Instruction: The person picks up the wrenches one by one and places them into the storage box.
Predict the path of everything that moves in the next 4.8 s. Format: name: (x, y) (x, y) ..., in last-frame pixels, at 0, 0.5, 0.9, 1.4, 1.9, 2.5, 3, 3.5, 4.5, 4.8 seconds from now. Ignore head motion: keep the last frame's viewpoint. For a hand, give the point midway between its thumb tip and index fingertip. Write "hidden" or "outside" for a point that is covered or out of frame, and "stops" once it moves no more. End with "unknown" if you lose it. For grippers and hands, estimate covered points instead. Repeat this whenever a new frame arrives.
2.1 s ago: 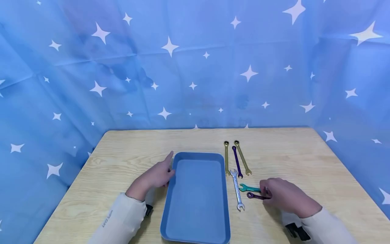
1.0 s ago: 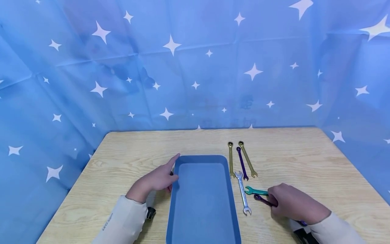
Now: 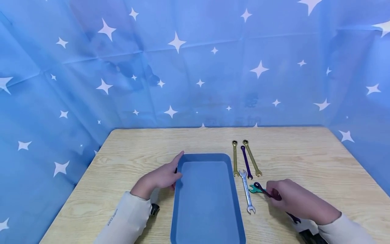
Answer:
purple combination wrench: (275, 201) (260, 190) (243, 186) (221, 190) (205, 191) (188, 195) (185, 201) (182, 202) stops
right hand: (274, 201) (261, 187) (243, 182) (222, 186) (206, 189) (192, 191) (188, 199) (187, 202) (191, 203) (191, 204)

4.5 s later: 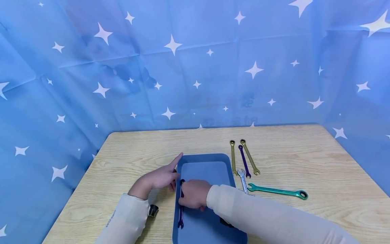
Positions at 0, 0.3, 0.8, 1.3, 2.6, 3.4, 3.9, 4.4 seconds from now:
right hand: (190, 203) (191, 204) (193, 198) (203, 177) (253, 175) (269, 192) (273, 192) (275, 191)

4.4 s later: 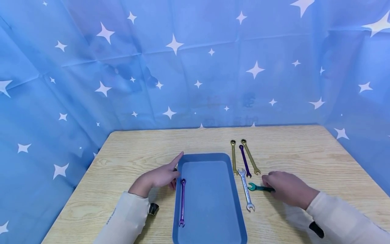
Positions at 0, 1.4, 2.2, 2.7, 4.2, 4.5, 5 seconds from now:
green combination wrench: (277, 190) (278, 186) (275, 185) (265, 183) (231, 176) (223, 180) (210, 188)
right hand: (275, 191) (272, 186) (268, 184) (263, 182) (234, 168) (226, 169) (214, 177)

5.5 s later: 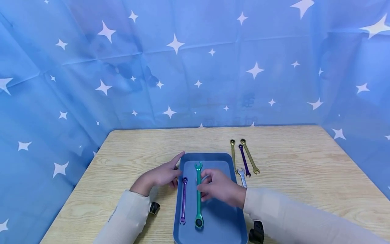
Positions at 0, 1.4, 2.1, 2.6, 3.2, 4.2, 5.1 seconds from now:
green combination wrench: (199, 195) (190, 198) stops
right hand: (203, 185) (193, 191) (194, 192) (194, 194) (196, 189) (225, 158) (243, 165)

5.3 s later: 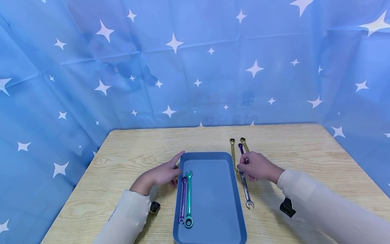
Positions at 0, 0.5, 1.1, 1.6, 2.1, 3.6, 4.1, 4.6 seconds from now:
right hand: (244, 169) (249, 177) (250, 182) (250, 184) (249, 183) (251, 183) (254, 183) (255, 183)

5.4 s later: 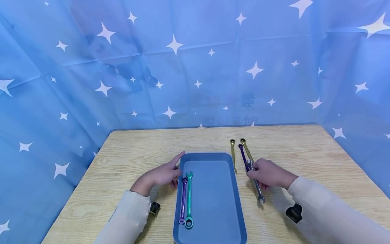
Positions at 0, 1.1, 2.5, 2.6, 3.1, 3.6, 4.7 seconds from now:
silver open-end wrench: (256, 182) (251, 180) (228, 179) (226, 179) (216, 181) (207, 183) (198, 196)
right hand: (258, 177) (255, 175) (233, 175) (231, 176) (219, 180) (210, 184) (203, 195)

